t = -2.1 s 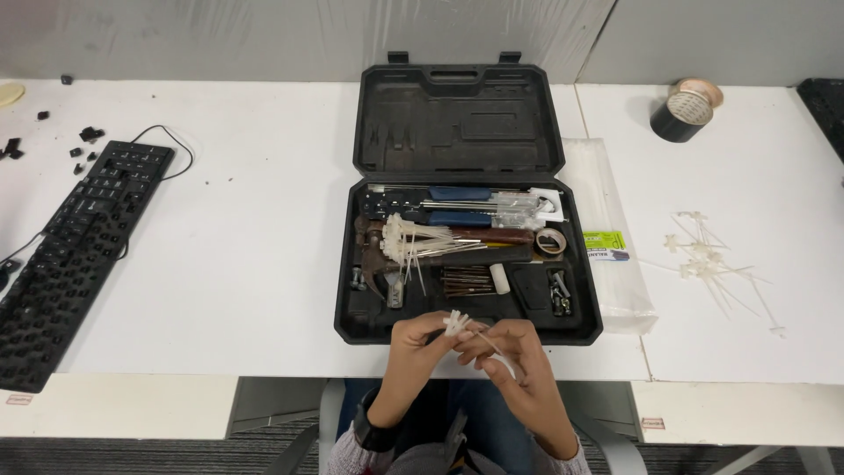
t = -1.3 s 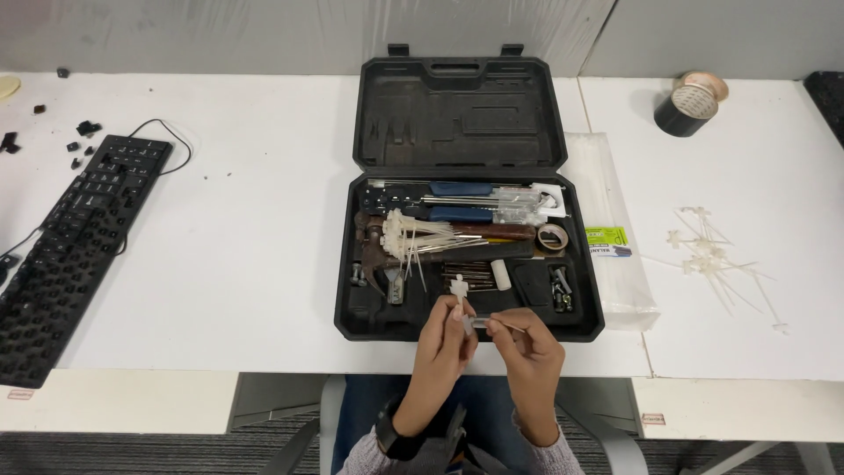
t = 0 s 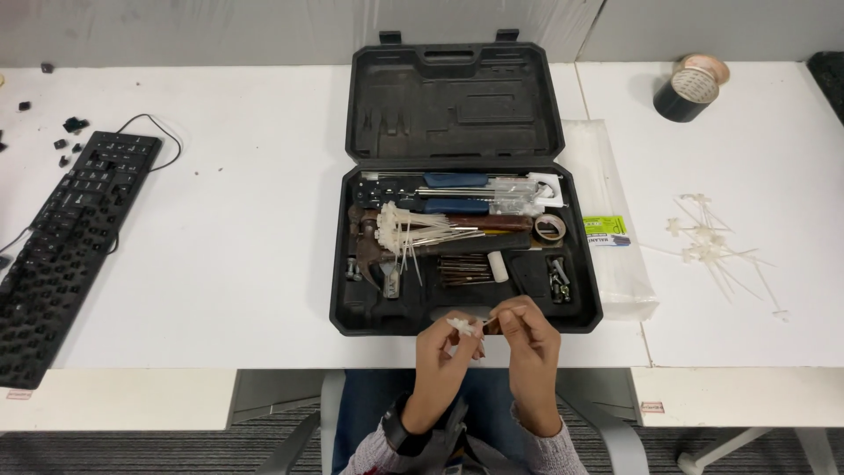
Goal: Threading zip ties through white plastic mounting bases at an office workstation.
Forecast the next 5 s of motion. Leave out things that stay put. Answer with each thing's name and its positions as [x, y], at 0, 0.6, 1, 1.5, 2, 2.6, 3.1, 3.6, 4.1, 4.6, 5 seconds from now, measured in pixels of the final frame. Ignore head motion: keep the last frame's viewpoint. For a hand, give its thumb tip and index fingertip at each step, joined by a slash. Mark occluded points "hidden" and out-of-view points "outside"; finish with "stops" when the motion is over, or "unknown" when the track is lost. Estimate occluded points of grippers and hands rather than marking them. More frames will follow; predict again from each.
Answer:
small bunch of white zip ties: [467, 326] [468, 315] [464, 316] [476, 310] [475, 322] [458, 307] [476, 327] [430, 312] [439, 315] [460, 327] [464, 337]
left hand: [478, 328]/[483, 333] [476, 326]/[478, 334] [475, 324]/[483, 319] [478, 315]/[484, 311] [477, 330]/[473, 326] [469, 315]/[466, 312] [483, 329]/[474, 328] [443, 313]/[442, 318] [452, 318]/[444, 314] [472, 330]/[462, 327] [470, 337]/[461, 334]
right hand: [502, 311]/[491, 318] [517, 302]/[503, 312] [505, 307]/[491, 299] [513, 291]/[492, 301] [511, 296]/[494, 312] [500, 290]/[483, 303] [498, 298]/[482, 313] [467, 309]/[451, 307] [462, 312]/[456, 301] [477, 306]/[476, 306] [483, 310]/[482, 314]

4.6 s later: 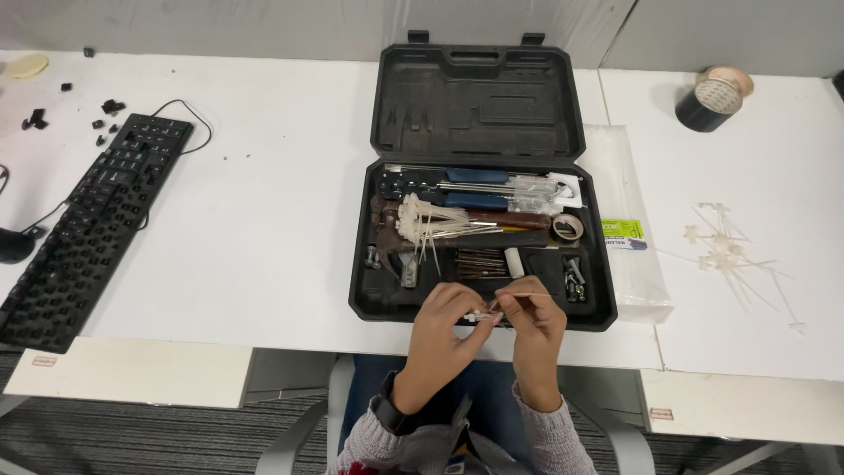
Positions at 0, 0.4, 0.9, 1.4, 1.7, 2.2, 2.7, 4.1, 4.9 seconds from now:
small bunch of white zip ties: [480, 315] [484, 325] [473, 336] [449, 282] [449, 236] [435, 221] [435, 225] [431, 230] [428, 224]
left hand: [492, 319]/[483, 315] [491, 324]/[482, 321] [481, 336]/[476, 332] [430, 280]/[449, 282] [438, 247]/[432, 226] [417, 228]/[410, 213] [414, 220]/[420, 211] [410, 241]/[406, 223] [414, 227]/[411, 206]
right hand: [498, 296]/[497, 296] [504, 300]/[502, 304] [495, 308]/[497, 309] [488, 302]/[483, 288] [490, 241]/[486, 240] [472, 232]/[470, 215] [480, 213]/[472, 213] [464, 231]/[463, 232] [466, 227]/[465, 220]

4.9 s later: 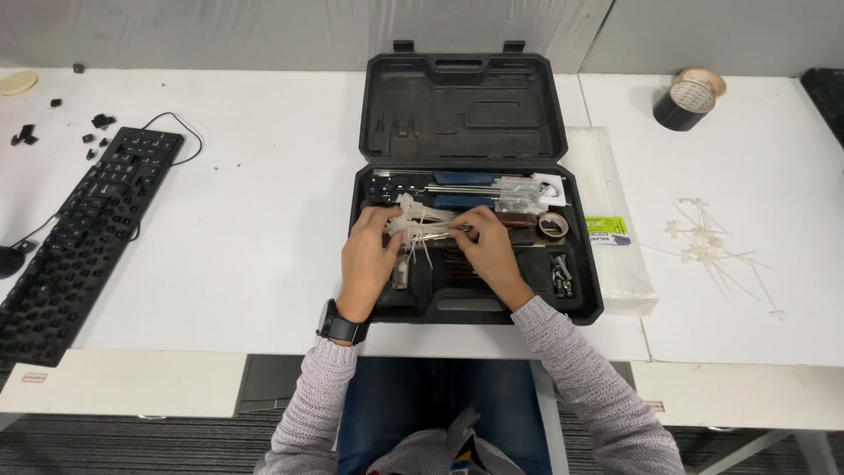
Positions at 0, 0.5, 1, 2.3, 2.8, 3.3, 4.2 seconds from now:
left hand: [402, 234]/[398, 213] [396, 258]/[391, 229] [415, 266]/[401, 261] [393, 282]/[380, 258] [434, 290]/[438, 274] [430, 292]/[436, 281] [448, 291]/[450, 275]
right hand: [452, 233]/[451, 226] [453, 227]/[454, 224] [438, 244]/[437, 241] [493, 219]/[492, 211] [602, 232]/[596, 223] [730, 220]/[737, 219] [609, 234]/[604, 226]

